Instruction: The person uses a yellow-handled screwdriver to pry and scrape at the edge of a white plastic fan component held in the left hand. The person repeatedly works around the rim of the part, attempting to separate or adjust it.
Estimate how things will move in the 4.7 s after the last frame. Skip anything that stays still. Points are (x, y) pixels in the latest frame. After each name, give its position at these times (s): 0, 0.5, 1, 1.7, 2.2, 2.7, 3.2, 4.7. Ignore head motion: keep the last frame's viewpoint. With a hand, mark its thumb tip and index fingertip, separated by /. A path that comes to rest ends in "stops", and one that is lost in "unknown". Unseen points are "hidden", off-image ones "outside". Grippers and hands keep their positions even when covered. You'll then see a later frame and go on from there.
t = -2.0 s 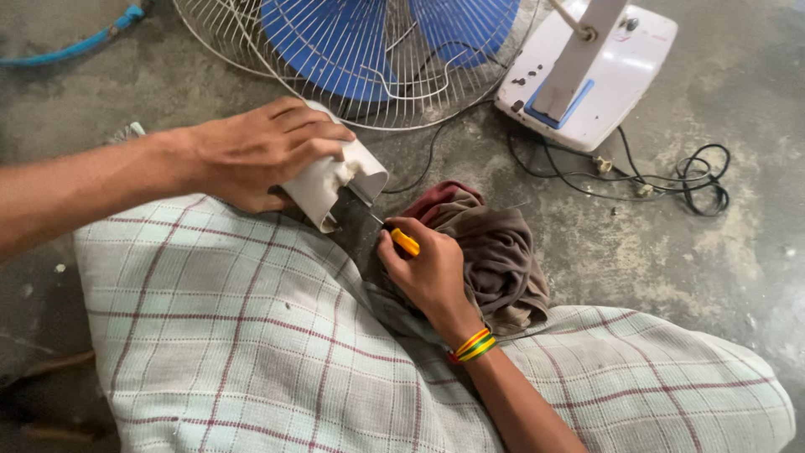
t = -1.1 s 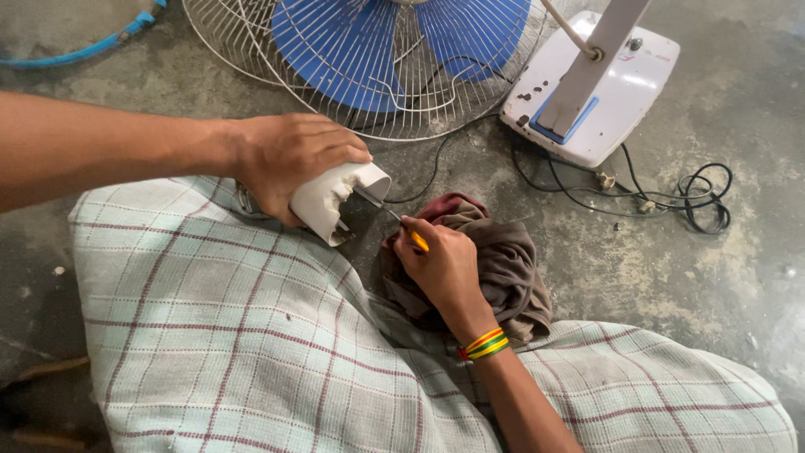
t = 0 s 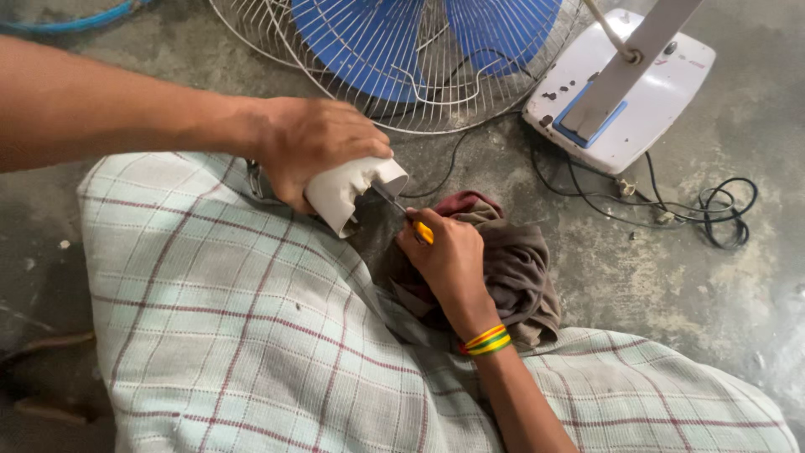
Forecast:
yellow-handled screwdriver: (413, 219) (410, 227) (402, 216) (391, 206) (401, 214) (395, 208) (402, 211) (403, 213)
right hand: (404, 232)/(413, 216) (403, 235)/(412, 221) (394, 223)/(401, 211) (385, 216)/(392, 207) (393, 222)/(398, 209) (386, 219)/(394, 204) (393, 221)/(400, 204) (394, 216)/(408, 209)

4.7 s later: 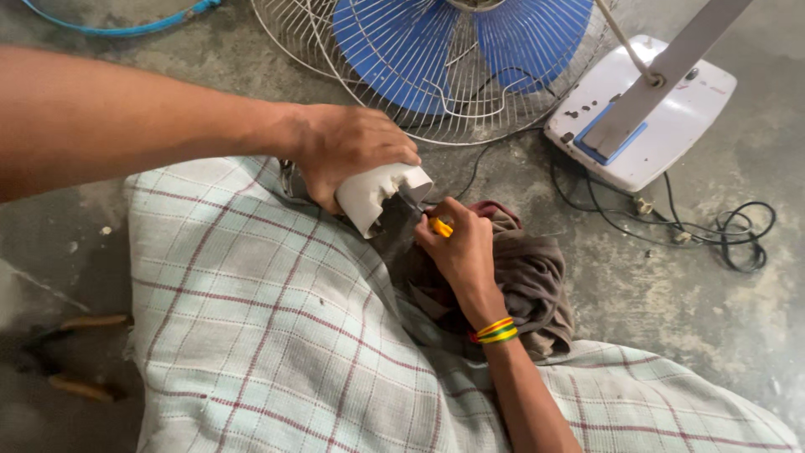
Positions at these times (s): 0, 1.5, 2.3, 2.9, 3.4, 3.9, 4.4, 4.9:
yellow-handled screwdriver: (426, 216) (407, 201) (410, 200) (424, 205) (418, 205) (413, 204) (420, 210) (418, 202)
right hand: (417, 218)/(431, 213) (400, 209)/(407, 203) (405, 205)/(412, 196) (418, 211)/(426, 209) (409, 204)/(418, 202) (403, 205)/(412, 197) (409, 210)/(421, 206) (408, 208)/(419, 203)

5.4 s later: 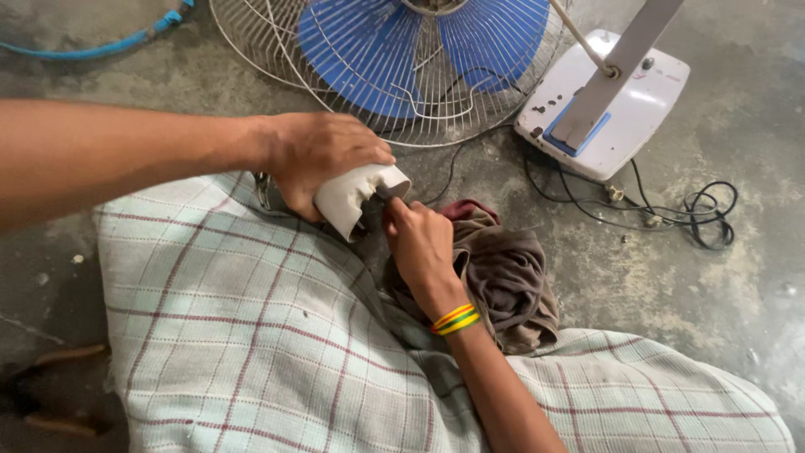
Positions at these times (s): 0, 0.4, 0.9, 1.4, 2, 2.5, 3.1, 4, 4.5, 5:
yellow-handled screwdriver: (390, 206) (399, 210) (400, 213) (398, 214) (402, 213) (400, 213) (379, 201) (387, 211) (430, 244) (414, 243)
left hand: (326, 216)/(389, 160) (325, 217)/(391, 159) (326, 218)/(389, 161) (324, 214)/(389, 161) (326, 215)/(391, 160) (326, 211)/(391, 159) (319, 215)/(387, 160) (322, 212)/(387, 159) (336, 219)/(367, 187) (342, 212)/(372, 159)
right hand: (390, 218)/(394, 213) (406, 224)/(404, 201) (392, 228)/(398, 211) (394, 226)/(400, 210) (393, 224)/(398, 209) (392, 224)/(400, 211) (380, 214)/(378, 204) (386, 220)/(387, 208) (427, 234)/(431, 232) (409, 246)/(415, 234)

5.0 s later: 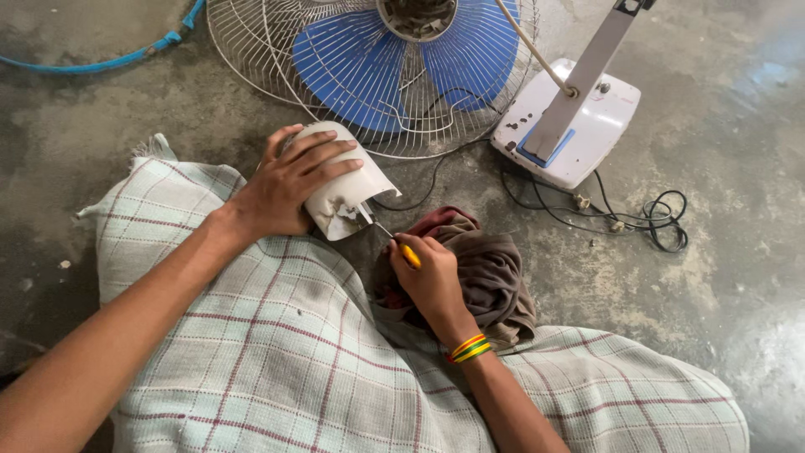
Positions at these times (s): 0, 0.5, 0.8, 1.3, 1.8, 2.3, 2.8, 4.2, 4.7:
white plastic fan motor cover: (336, 179) (339, 172) (343, 170) (348, 169) (347, 170) (350, 173) (354, 174) (359, 182) (361, 179)
yellow-handled screwdriver: (396, 243) (392, 236) (392, 240) (393, 238) (392, 243) (393, 252) (390, 251) (377, 251) (381, 254)
left hand: (329, 215)/(358, 165) (339, 211)/(367, 157) (321, 212)/(369, 156) (372, 143)/(372, 143) (376, 150)/(375, 151) (375, 145)/(376, 139) (375, 142)/(373, 141) (369, 145)/(377, 148) (371, 146)/(378, 147)
right hand: (392, 246)/(397, 235) (384, 247)/(390, 233) (383, 249)/(390, 235) (387, 244)/(393, 230) (383, 245)/(388, 232) (381, 249)/(386, 235) (376, 250)/(381, 234) (371, 264)/(376, 250) (373, 273)/(378, 249)

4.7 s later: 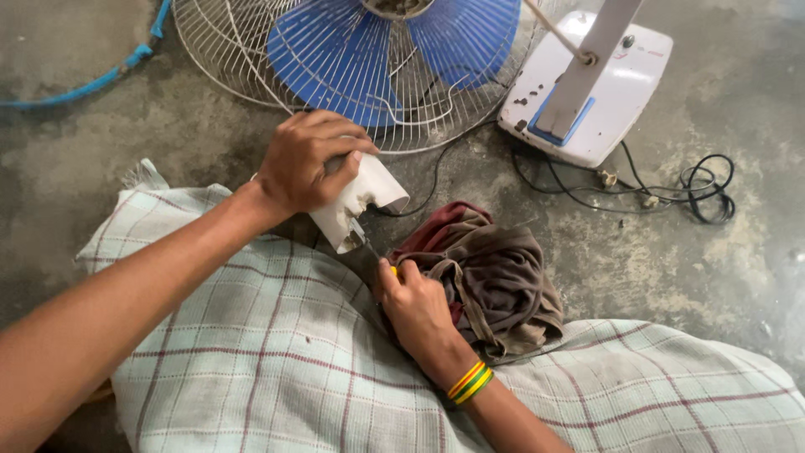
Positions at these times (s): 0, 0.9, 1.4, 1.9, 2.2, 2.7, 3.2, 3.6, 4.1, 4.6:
yellow-handled screwdriver: (385, 263) (382, 256) (376, 255) (376, 264) (378, 257) (377, 259) (372, 252) (375, 260) stops

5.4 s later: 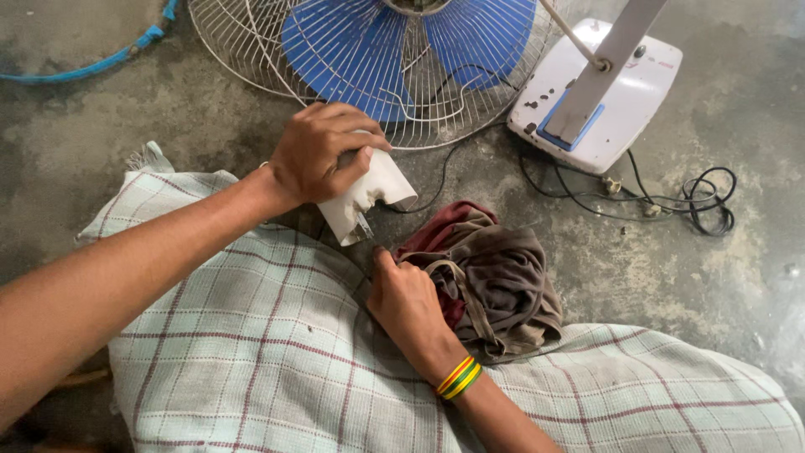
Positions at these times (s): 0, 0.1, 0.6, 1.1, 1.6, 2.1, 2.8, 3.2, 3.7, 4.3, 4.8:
yellow-handled screwdriver: (377, 248) (375, 244) (372, 246) (377, 246) (377, 234) (372, 238) (373, 232) (380, 242) (408, 245) (409, 239) (414, 241)
left hand: (365, 147)/(379, 146) (365, 148)/(377, 147) (367, 148)/(379, 147) (366, 147)/(378, 146) (367, 147)/(378, 145) (369, 148)/(381, 145) (369, 146)/(381, 145) (367, 146)/(380, 143) (378, 164)/(340, 121) (388, 207)/(302, 107) (391, 220)/(352, 121)
right hand: (381, 279)/(380, 256) (376, 281)/(379, 261) (373, 271)/(378, 262) (381, 278)/(381, 261) (380, 267)/(382, 259) (375, 262)/(377, 251) (376, 257)/(379, 250) (386, 270)/(389, 264) (403, 247)/(400, 231) (408, 241)/(405, 226) (409, 240)/(406, 225)

